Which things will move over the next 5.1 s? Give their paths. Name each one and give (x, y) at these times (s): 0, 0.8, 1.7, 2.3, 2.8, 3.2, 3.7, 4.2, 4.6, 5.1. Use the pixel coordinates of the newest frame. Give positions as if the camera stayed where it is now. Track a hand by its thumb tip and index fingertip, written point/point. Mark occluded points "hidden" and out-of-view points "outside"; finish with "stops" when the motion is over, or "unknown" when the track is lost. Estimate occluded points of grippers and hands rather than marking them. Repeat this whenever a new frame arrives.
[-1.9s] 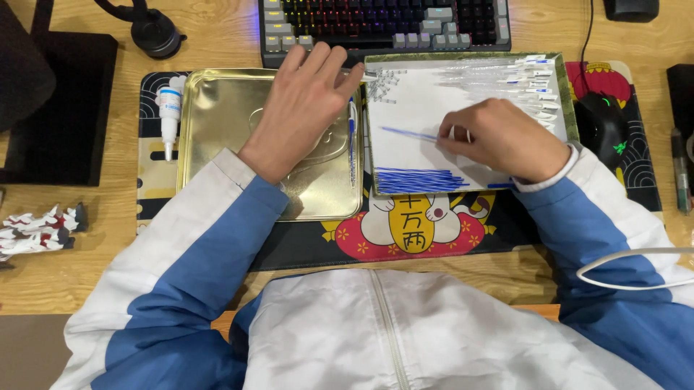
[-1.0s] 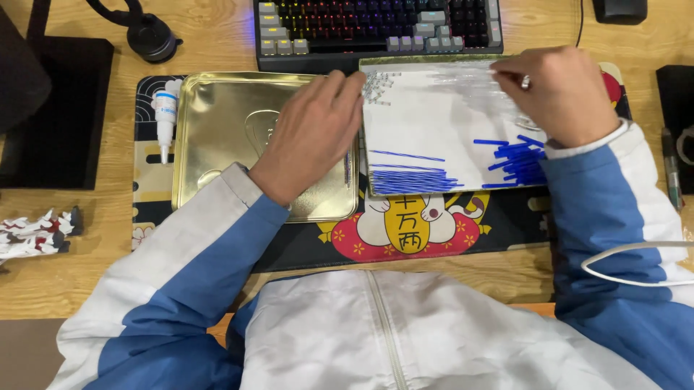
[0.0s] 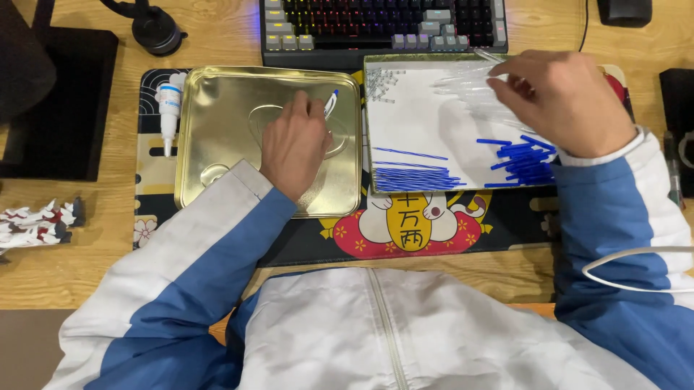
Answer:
clear pen barrel with white and blue clip: (329, 109) (348, 108) (373, 126) (362, 133) (375, 135) (399, 149) (424, 117) (423, 109) (422, 102) (457, 84)
blue pen plunger: (334, 94) (366, 83) (419, 92) (452, 97) (518, 146) hidden hidden hidden hidden hidden
thin blue ink refill: hidden hidden hidden (389, 122) (398, 128) (407, 152) (422, 107) (415, 146) (420, 151) (420, 151)
left hand: (321, 134)/(314, 120) (339, 124)/(354, 94) (343, 144)/(373, 118) (344, 143)/(365, 123) (353, 150)/(378, 128) (366, 149)/(392, 144) (330, 101)/(366, 83) (333, 73)/(361, 61) (363, 101)/(393, 81) (394, 142)/(425, 123)
right hand: (494, 83)/(500, 83) (359, 162)/(366, 167) (390, 98)/(411, 106) (465, 99)/(466, 94) (532, 158)/(521, 152) (418, 164)/(400, 136) (449, 125)/(451, 137) (451, 152)/(444, 146) (435, 125)/(432, 85) (468, 92)/(471, 85)

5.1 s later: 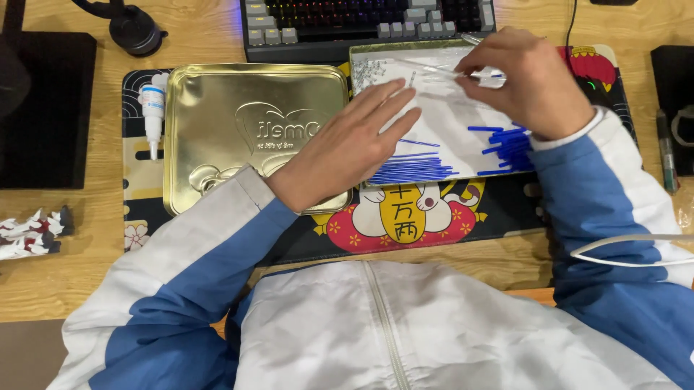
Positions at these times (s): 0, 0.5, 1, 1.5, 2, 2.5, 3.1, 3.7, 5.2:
clear pen barrel with white clip: (473, 40) (502, 56) (496, 54) hidden hidden hidden hidden hidden hidden
clear pen barrel with white and blue clip: (445, 71) (484, 73) hidden hidden hidden hidden hidden hidden hidden
thin blue ink refill: (412, 142) (412, 142) (410, 150) (399, 150) stops
clear pen barrel with white clip: hidden hidden hidden hidden hidden hidden hidden (500, 53) (368, 135)
left hand: (383, 134)/(413, 113) (395, 155)/(376, 162) (389, 154)/(379, 156) (325, 137)/(335, 121) (332, 143)/(339, 130) (335, 128)/(324, 143) (278, 138)/(269, 172) (297, 134)/(318, 153) (335, 143)/(348, 126)
right hand: (456, 79)/(459, 71) (533, 77)/(535, 68) (532, 79)/(539, 71) (415, 104)/(413, 92) (400, 99)/(398, 79) (377, 98)/(392, 103) (434, 80)/(429, 122) (484, 58)/(500, 38) (373, 137)/(368, 132)

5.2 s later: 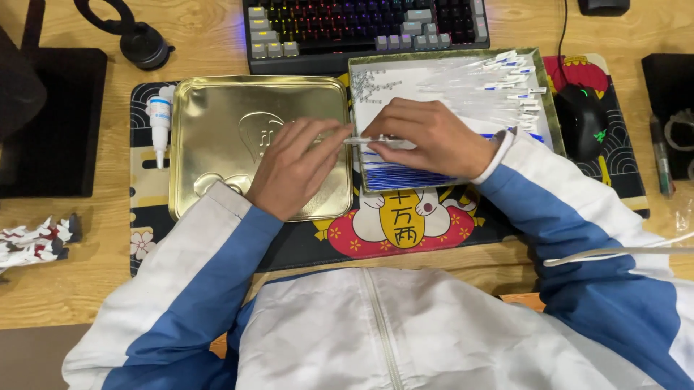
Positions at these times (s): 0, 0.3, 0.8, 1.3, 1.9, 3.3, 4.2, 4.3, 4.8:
small metal spring: (393, 83) (391, 84) (390, 85) (388, 93) (384, 105) (380, 119) (380, 115) stops
clear pen barrel with white clip: (367, 141) (356, 121) (344, 116) (345, 118) (348, 121) stops
thin blue ink refill: hidden hidden hidden hidden hidden hidden hidden (400, 170) (406, 153)
left hand: (335, 149)/(347, 132) (328, 139)/(330, 132) (323, 134)/(325, 127) (324, 135)/(329, 125) (324, 139)/(329, 128) (333, 144)/(336, 133) stops
right hand: (372, 143)/(367, 139) (411, 90)/(388, 101) (399, 106)/(390, 90) (396, 108)/(400, 106) (395, 109)/(385, 107) (389, 120)/(384, 107) (373, 172)/(379, 167) (374, 172)/(380, 167) (377, 154)/(375, 147)

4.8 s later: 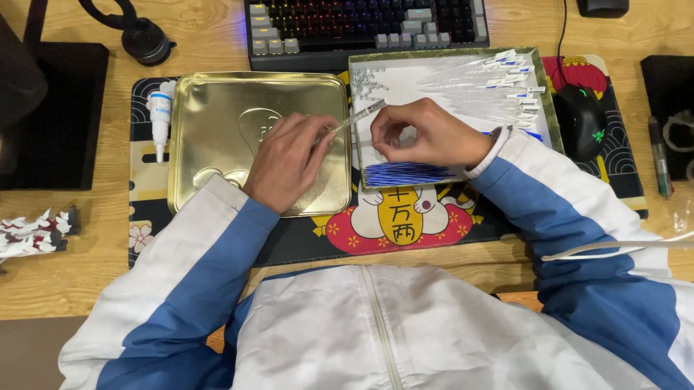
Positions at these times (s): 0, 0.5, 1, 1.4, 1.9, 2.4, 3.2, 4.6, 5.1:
small metal spring: (375, 106) (366, 90) (363, 89) (365, 88) (373, 99) (377, 103) hidden hidden hidden
clear pen barrel with white clip: (348, 121) (340, 112) (338, 109) (339, 109) (345, 117) (350, 117) (356, 133) (352, 137) (350, 137)
thin blue ink refill: (405, 149) (413, 128) (405, 118) (458, 33) (439, 44) (443, 76) (436, 117) (345, 139) (344, 140)
left hand: (331, 139)/(337, 124) (323, 131)/(327, 117) (322, 129)/(325, 118) (323, 129)/(325, 118) (328, 133)/(331, 120) (331, 135)/(332, 123) (338, 145)/(343, 135) (341, 149)/(338, 139) (340, 148)/(338, 140)
right hand: (376, 150)/(374, 143) (382, 135)/(373, 137) (403, 88)/(383, 63) (425, 63)/(386, 62) (402, 72)/(400, 71) (392, 91)/(381, 92) (380, 140)/(371, 125) (512, 162)/(509, 160) (517, 157)/(517, 157)

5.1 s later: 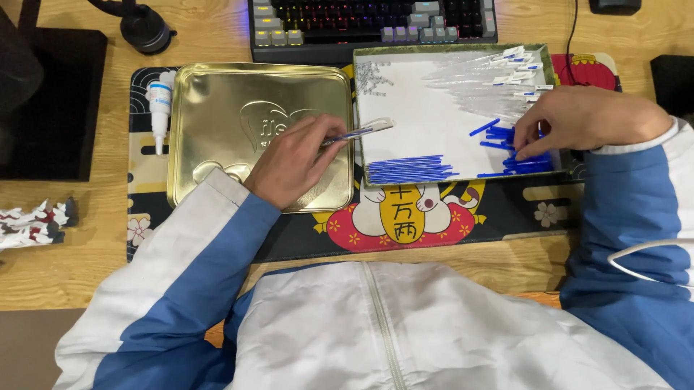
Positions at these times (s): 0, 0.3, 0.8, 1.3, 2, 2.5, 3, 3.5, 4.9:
clear pen barrel with white clip: (354, 133) (353, 133) (354, 129) (355, 118) (359, 127) (358, 129) (355, 129) (357, 124) (364, 146)
blue pen plunger: (518, 158) (462, 121) (428, 102) (426, 72) (418, 94) (417, 99) (415, 98) (417, 100) (394, 148)
left hand: (342, 144)/(340, 136) (342, 144)/(340, 135) (340, 141)/(338, 134) (342, 135)/(343, 115) (347, 145)/(350, 126) (347, 143)/(355, 127) (346, 143)/(352, 126) (341, 138)/(350, 124) (347, 150)/(363, 136)
right hand: (522, 156)/(521, 156) (461, 135)/(455, 125) (412, 114)/(406, 102) (413, 79)/(401, 75) (399, 105)/(394, 108) (396, 115)/(392, 111) (439, 79)/(383, 103) (414, 99)/(392, 108) (393, 164)/(372, 141)

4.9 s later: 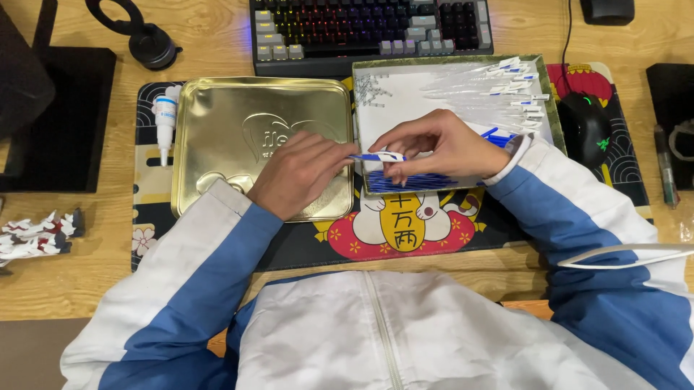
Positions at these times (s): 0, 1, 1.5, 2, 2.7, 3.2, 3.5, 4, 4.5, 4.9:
clear pen barrel with white clip: (363, 157) (329, 134) (348, 130) (349, 116) (348, 116) (346, 105) stops
blue pen plunger: (393, 158) (345, 107) (347, 108) (347, 98) (345, 92) stops
left hand: (347, 160)/(362, 147) (330, 149)/(321, 132) (347, 153)/(343, 132) (355, 148)/(350, 116) (351, 143)/(348, 108) (354, 140)/(347, 110) stops
right hand: (391, 174)/(371, 152) (401, 122)/(375, 109) (397, 130)/(370, 130) (395, 132)/(370, 135) (391, 137)/(373, 140) (450, 112)/(449, 95) (461, 119)/(459, 104) (462, 113)/(465, 107) (487, 78)/(489, 74) (444, 106)/(421, 97)

